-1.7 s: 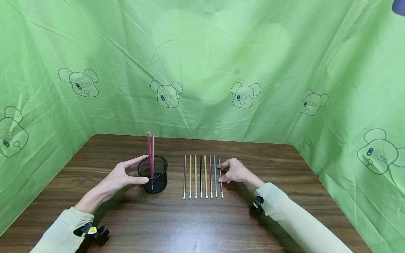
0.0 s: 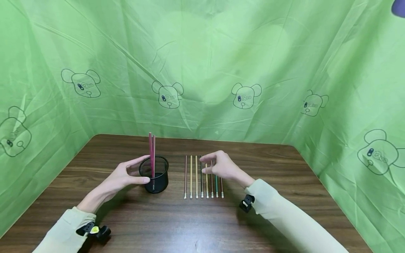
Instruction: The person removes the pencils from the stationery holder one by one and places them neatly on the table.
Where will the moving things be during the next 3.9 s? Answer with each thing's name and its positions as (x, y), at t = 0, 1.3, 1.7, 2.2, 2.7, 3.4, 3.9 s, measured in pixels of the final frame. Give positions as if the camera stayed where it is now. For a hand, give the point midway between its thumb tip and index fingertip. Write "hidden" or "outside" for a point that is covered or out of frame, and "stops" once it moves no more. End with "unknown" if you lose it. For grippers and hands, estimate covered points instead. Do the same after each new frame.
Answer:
pink patterned pencil: (154, 162) (154, 162) (154, 161) (154, 161) (157, 156) (166, 148) (172, 142)
right hand: (199, 167) (150, 158) (149, 158) (148, 159) (152, 152) (162, 142) (167, 136)

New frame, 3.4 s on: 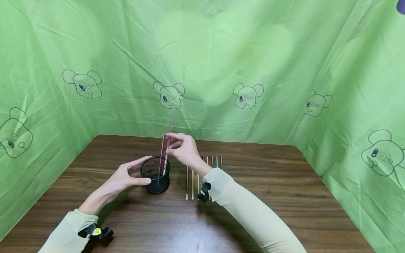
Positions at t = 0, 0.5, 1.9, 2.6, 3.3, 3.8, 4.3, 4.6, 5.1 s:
pink patterned pencil: (168, 148) (173, 143) (213, 157) (231, 169) (232, 173) (231, 176) stops
right hand: (163, 143) (169, 137) (208, 153) (226, 165) (228, 170) (226, 171) stops

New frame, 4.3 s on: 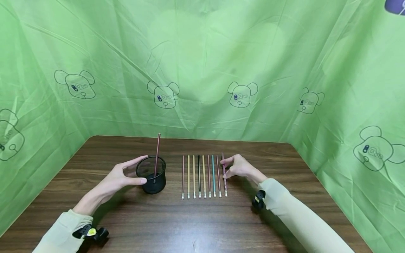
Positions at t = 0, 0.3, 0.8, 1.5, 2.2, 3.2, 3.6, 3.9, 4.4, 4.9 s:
pink patterned pencil: (225, 175) (225, 175) (224, 176) (223, 177) (222, 167) stops
right hand: (222, 171) (222, 172) (221, 172) (221, 173) (222, 171) (195, 171) (175, 168) (164, 164) (156, 157) (151, 155)

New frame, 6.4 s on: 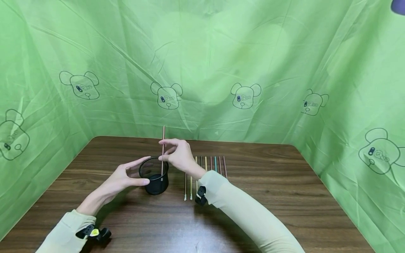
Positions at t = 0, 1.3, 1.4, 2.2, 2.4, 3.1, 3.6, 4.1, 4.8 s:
dark pink striped pencil: (163, 153) (167, 144) (167, 144) (181, 146) (187, 151) (211, 158) (228, 165) (232, 171) (233, 173)
right hand: (156, 151) (161, 139) (162, 139) (176, 143) (183, 147) (208, 155) (226, 162) (230, 168) (231, 171)

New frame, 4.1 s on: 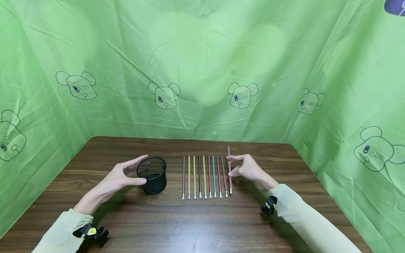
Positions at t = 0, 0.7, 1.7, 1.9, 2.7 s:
right hand: (228, 167) (228, 170) (227, 173) stops

